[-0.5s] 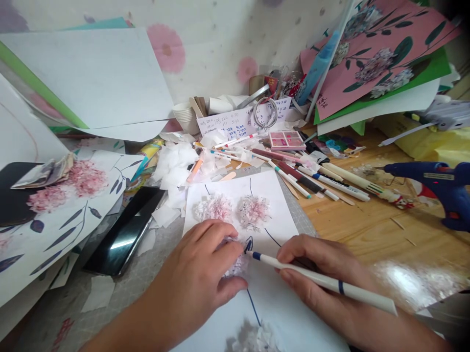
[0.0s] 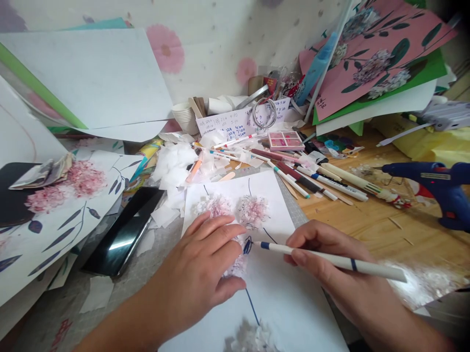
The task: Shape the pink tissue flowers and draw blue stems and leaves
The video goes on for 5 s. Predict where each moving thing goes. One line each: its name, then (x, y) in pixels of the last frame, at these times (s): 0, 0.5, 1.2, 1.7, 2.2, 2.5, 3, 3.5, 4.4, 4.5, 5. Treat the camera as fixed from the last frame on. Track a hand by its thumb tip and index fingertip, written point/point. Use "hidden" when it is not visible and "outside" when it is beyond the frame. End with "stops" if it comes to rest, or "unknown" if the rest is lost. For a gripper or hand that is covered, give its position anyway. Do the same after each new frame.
white marker pen with blue bands: (329, 260) (320, 265) (311, 272) (308, 272) (310, 268) (311, 267) (312, 270) (314, 267) (315, 271) (317, 279) (316, 271)
right hand: (288, 248)/(292, 261) (282, 253)/(289, 263) (275, 262)/(278, 271) (273, 264)/(274, 271) (276, 259)/(275, 269) (276, 256)/(276, 265) (276, 255)/(277, 266) (277, 254)/(278, 265) (281, 257)/(284, 270) (282, 262)/(285, 276) (281, 257)/(282, 270)

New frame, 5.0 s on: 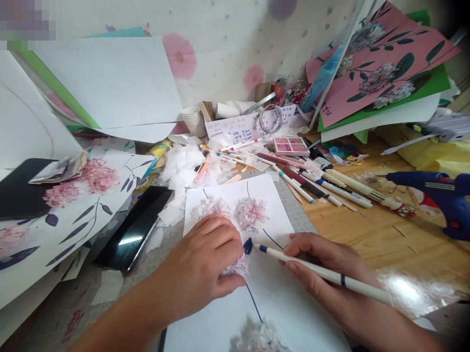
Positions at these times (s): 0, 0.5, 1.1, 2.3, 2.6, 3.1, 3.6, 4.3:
white marker pen with blue bands: (323, 273) (320, 280) (319, 270) (316, 269) (312, 276) (317, 265) (321, 268) (322, 281)
right hand: (288, 258)/(289, 271) (284, 264)/(287, 275) (284, 257)/(284, 266) (283, 254)/(283, 264) (280, 262)/(279, 269) (284, 253)/(282, 260) (287, 252)/(286, 262) (284, 268)/(287, 279)

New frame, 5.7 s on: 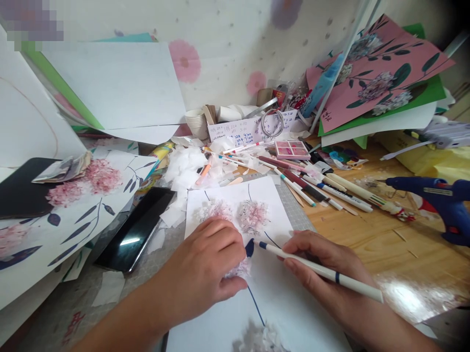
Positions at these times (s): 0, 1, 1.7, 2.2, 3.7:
white marker pen with blue bands: (319, 269) (325, 281) (394, 255) (395, 313) outside
left hand: (242, 278)/(239, 267) (240, 276)/(239, 267) (236, 252)/(237, 252) outside outside
right hand: (285, 255)/(285, 265) (286, 268)/(290, 278) (350, 231)/(337, 216) (342, 288)/(332, 279) outside

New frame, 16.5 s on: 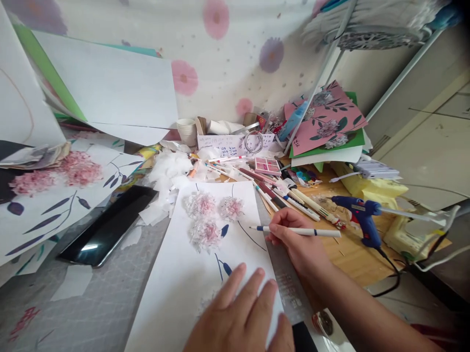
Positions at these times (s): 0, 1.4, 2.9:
white marker pen with blue bands: (297, 231) (301, 239) (305, 237)
right hand: (266, 224)/(274, 230) (267, 233)/(274, 245) (272, 236)/(279, 246)

